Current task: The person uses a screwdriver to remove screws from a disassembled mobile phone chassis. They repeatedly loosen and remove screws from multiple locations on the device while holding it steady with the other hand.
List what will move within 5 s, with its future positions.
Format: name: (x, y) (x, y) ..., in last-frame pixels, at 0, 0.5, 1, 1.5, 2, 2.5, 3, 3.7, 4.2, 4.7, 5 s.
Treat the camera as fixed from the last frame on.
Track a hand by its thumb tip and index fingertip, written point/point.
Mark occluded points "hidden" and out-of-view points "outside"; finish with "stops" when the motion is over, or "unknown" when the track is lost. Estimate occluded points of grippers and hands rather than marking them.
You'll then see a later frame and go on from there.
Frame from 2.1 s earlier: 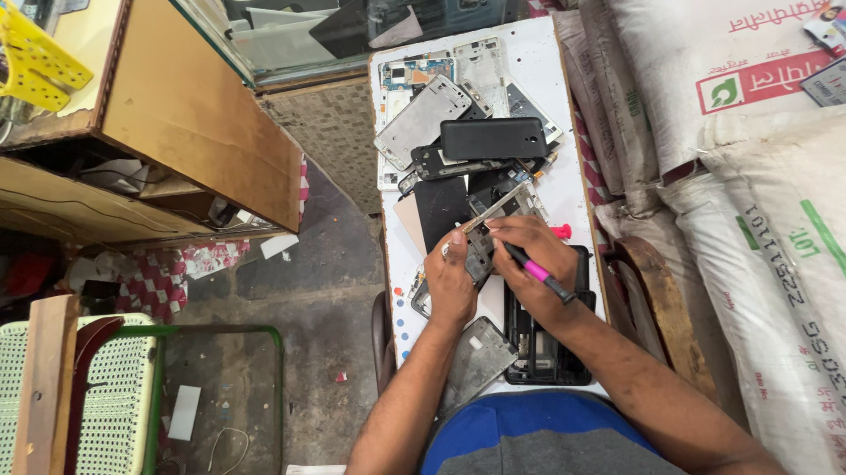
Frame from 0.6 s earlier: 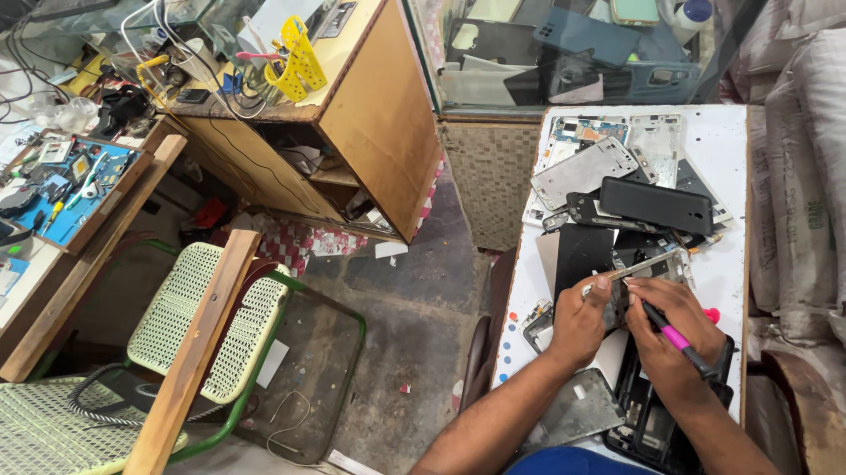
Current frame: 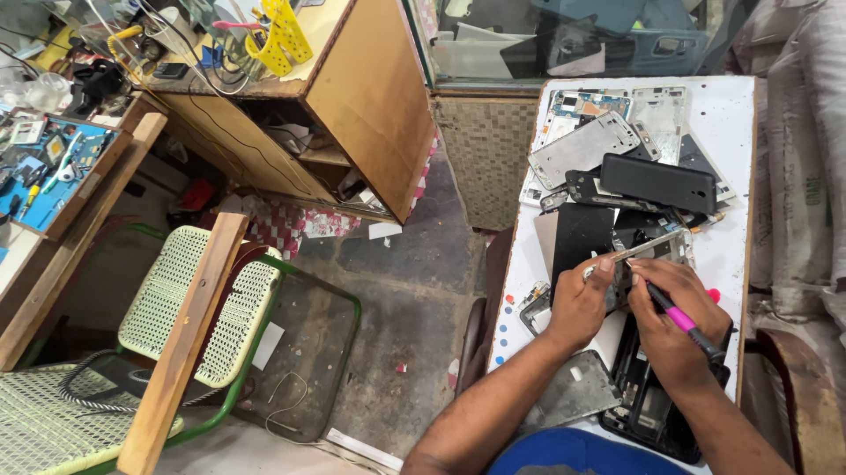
pink and black screwdriver: (678, 317) (678, 315) (703, 338) (688, 334) (684, 334) (683, 330) (680, 320) (673, 323) (666, 327) (672, 330) (679, 340)
right hand: (634, 278)/(639, 267) (636, 277)/(640, 268) (649, 292)/(666, 285) (637, 292)/(653, 285) (637, 288)/(653, 284) (639, 287)/(651, 282) (633, 280)/(643, 270) (632, 278)/(646, 272) (627, 282)/(641, 273) (619, 292)/(642, 278) (631, 290)/(646, 276)

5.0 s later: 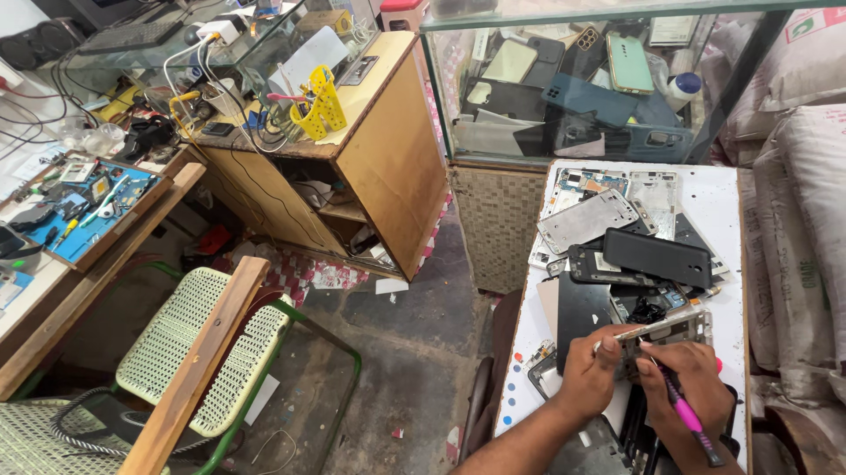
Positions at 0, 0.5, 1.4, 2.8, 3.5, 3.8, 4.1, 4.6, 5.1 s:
pink and black screwdriver: (685, 410) (692, 416) (689, 419) (672, 434) stops
silver and black phone chassis: (660, 335) (662, 334) (668, 345) (680, 353) stops
left hand: (611, 339)/(641, 334) (608, 349)/(643, 332) (612, 345)/(648, 340) (613, 358)/(662, 340) (613, 347)/(662, 337) (616, 349)/(661, 336) stops
right hand: (637, 357)/(650, 345) (644, 357)/(651, 343) (644, 370)/(668, 344) (637, 377)/(652, 364) (646, 390)/(650, 361) (649, 389)/(649, 358) (651, 387)/(651, 357) stops

